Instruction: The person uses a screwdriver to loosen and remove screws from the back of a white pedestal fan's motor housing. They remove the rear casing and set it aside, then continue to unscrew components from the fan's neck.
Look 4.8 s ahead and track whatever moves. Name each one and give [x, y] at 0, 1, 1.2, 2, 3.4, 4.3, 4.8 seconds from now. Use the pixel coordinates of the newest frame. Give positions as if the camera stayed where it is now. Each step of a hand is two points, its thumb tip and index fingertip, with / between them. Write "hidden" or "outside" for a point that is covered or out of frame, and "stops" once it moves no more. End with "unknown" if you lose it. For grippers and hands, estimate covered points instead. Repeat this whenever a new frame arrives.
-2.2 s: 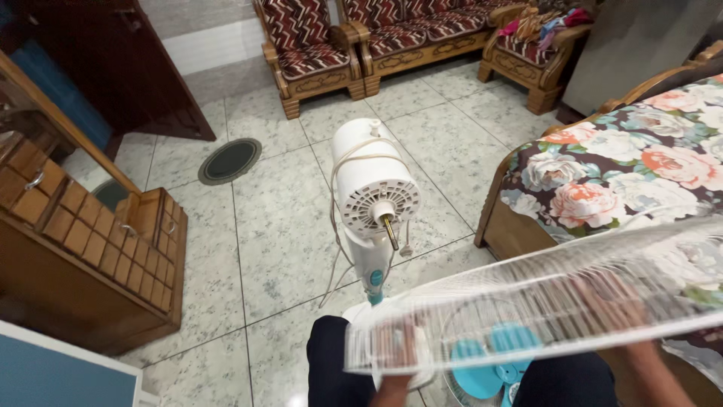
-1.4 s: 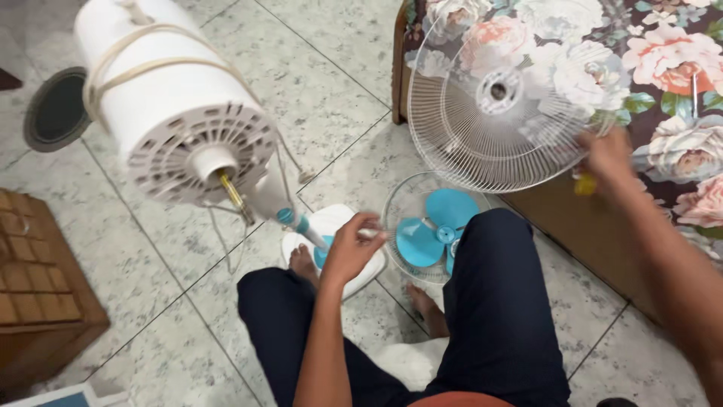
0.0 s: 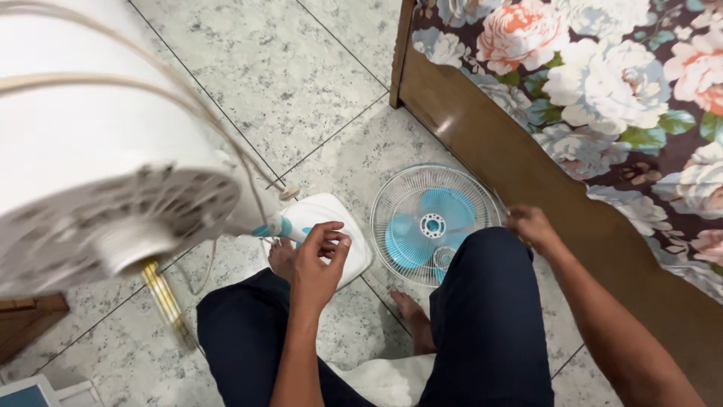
yellow-handled screwdriver: [504, 210] [387, 336] [361, 355] [340, 348] [385, 349] [339, 372] [341, 382]
beige power cord: [124, 86] [124, 86] [124, 86] [80, 158] [165, 202] [236, 351] [236, 351]
white pedestal fan: [102, 147] [102, 147] [102, 147] [141, 162] [234, 96] [227, 118] [227, 114]
left hand: [347, 239]/[341, 225] [132, 363]/[136, 341] outside [64, 271]/[123, 164] [177, 177]/[178, 169] [176, 246]/[229, 217] [183, 252]/[233, 230]
right hand: [502, 218]/[502, 205] [415, 387]/[376, 298] outside/[356, 314] [373, 399]/[332, 303] [413, 399]/[377, 304] outside/[326, 312] outside/[331, 320]

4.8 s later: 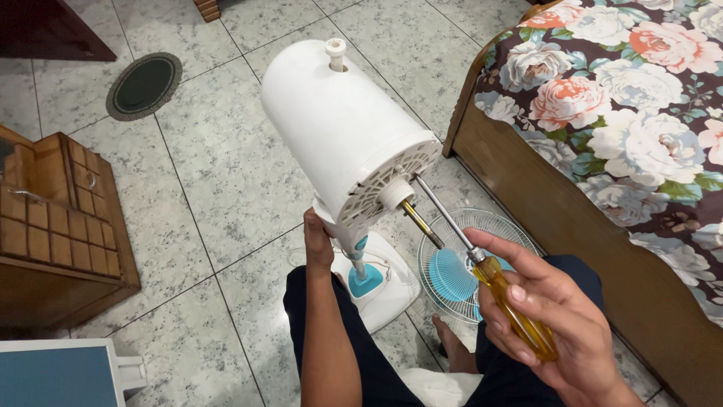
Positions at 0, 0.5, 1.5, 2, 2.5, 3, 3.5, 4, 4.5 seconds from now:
yellow-handled screwdriver: [485, 267] [486, 269] [490, 256] [487, 256] [491, 238] [490, 239] [486, 237] [483, 235] [481, 233]
left hand: [308, 219]/[335, 216] [310, 218]/[340, 217] [311, 214]/[337, 211] [312, 216]/[340, 210] [313, 214]/[344, 215] [357, 229]/[277, 136] [377, 199]/[271, 123] [379, 201]/[270, 125] [375, 203]/[269, 129]
right hand: [517, 286]/[472, 236] [519, 287]/[472, 237] [528, 266]/[474, 227] [524, 268]/[473, 227] [529, 245]/[472, 210] [525, 244]/[467, 213] [516, 243]/[464, 207] [497, 262]/[465, 198] [495, 261]/[465, 198]

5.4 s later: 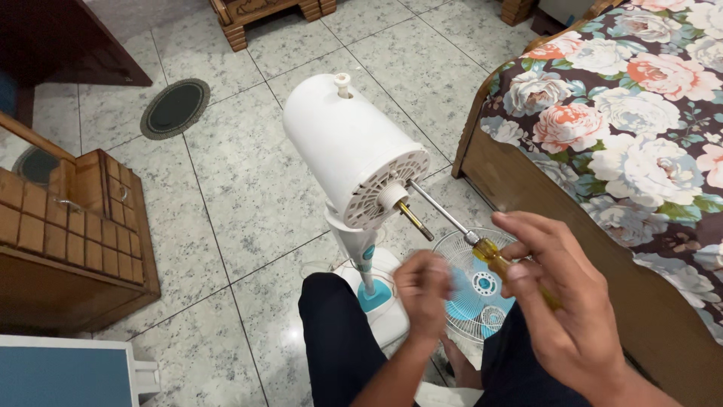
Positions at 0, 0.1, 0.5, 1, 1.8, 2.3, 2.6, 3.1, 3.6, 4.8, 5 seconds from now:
yellow-handled screwdriver: [482, 246] [481, 249] [468, 263] [528, 269] [435, 168] [433, 164] [417, 171] stops
left hand: [437, 258]/[444, 270] [482, 273]/[487, 271] [451, 230]/[482, 258] [520, 247]/[536, 234] [344, 95]/[329, 84] [354, 93]/[338, 94] [359, 98]/[339, 102] [363, 90]/[332, 98] [358, 97]/[339, 101] [365, 97]/[338, 97] [361, 93]/[338, 109]
right hand: [515, 269]/[499, 220] [509, 263]/[506, 218] [509, 263]/[522, 221] [570, 294]/[588, 274] [409, 173]/[395, 128] [397, 193]/[396, 126] [374, 188]/[376, 126] stops

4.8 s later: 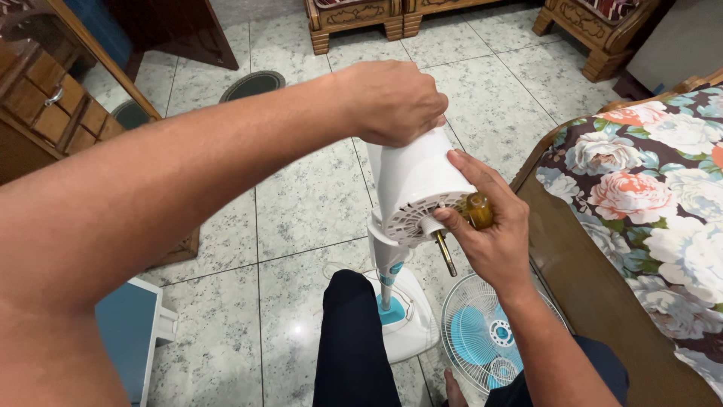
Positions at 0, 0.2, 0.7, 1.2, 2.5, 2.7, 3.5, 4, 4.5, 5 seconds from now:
yellow-handled screwdriver: [478, 211] [478, 211] [477, 214] [538, 92] [368, 218] [370, 217] [370, 223] stops
white pedestal fan: [416, 181] [417, 182] [419, 185] [390, 161] [408, 170] [411, 168] stops
left hand: [444, 125]/[416, 119] [439, 120]/[412, 130] [429, 123]/[422, 125] [534, 163]/[532, 111] [404, 237]/[376, 201] [407, 235]/[379, 203] [407, 238]/[380, 214] stops
right hand: [430, 211]/[452, 154] [429, 211]/[451, 156] [430, 214]/[452, 159] [558, 13]/[496, 59] [416, 121]/[431, 112] [415, 123]/[429, 102] [417, 119]/[433, 105] [427, 117]/[440, 107] [411, 130]/[398, 99] [415, 123]/[416, 97]

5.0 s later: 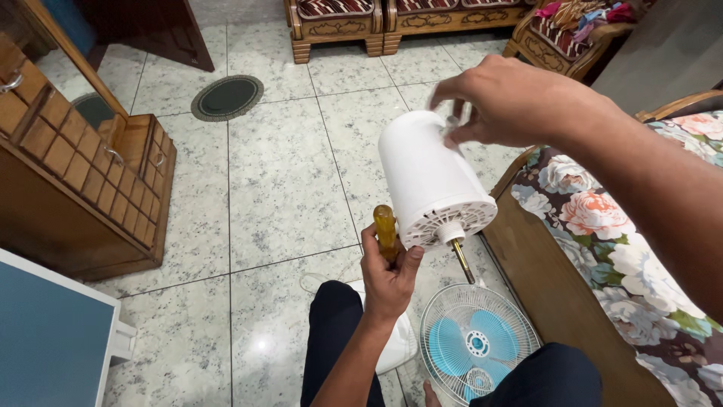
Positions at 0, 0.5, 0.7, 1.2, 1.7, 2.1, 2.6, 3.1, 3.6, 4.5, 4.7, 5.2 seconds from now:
yellow-handled screwdriver: [385, 233] [387, 233] [387, 233] [387, 234] [386, 234] [385, 238] [383, 269] [434, 310] [496, 360] [542, 322] stops
small white oscillation knob: [451, 123] [449, 122] [448, 122] [448, 124] [445, 121] [486, 103] hidden hidden hidden hidden hidden hidden
white pedestal fan: [434, 181] [433, 180] [434, 180] [433, 180] [433, 179] [433, 182] [471, 179] stops
left hand: [421, 247]/[396, 223] [419, 247]/[396, 224] [420, 247]/[395, 224] [419, 246]/[395, 224] [420, 247]/[395, 225] [415, 250]/[391, 228] [374, 276]/[397, 266] [434, 329]/[420, 330] [480, 354]/[468, 322] [516, 277]/[522, 271] stops
right hand: [439, 137]/[439, 112] [437, 130]/[452, 119] [441, 132]/[441, 126] [434, 135]/[424, 113] [449, 128]/[432, 107] [495, 104]/[492, 87] [477, 340]/[477, 324] [495, 302]/[485, 308] [512, 373]/[488, 349] outside/[543, 336] outside/[536, 333] outside/[587, 352]

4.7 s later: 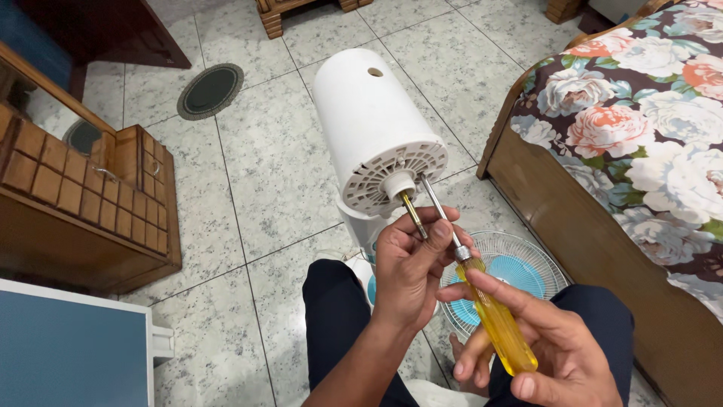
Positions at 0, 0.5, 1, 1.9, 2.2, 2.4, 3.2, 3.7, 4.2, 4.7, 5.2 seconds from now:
yellow-handled screwdriver: [469, 267] [472, 264] [481, 253] [480, 262] [474, 261] [489, 260] [489, 258] [489, 259] [496, 258] [500, 257] [497, 252]
left hand: [441, 224]/[453, 216] [442, 221]/[454, 215] [464, 257]/[483, 240] [465, 284]/[495, 237] [477, 276]/[486, 253] [482, 278]/[499, 238] [476, 273]/[495, 237] [470, 276]/[491, 242] [487, 269]/[503, 235] [480, 265]/[487, 239] [491, 261]/[499, 232]
right hand: [520, 378]/[477, 279] [539, 393]/[528, 289] [532, 366]/[575, 339] [513, 367]/[573, 355] [500, 367]/[550, 352] [524, 362]/[584, 354] [531, 342]/[602, 348] [535, 361]/[634, 352] [541, 355]/[610, 335] [553, 347]/[608, 352] [538, 345]/[607, 340]

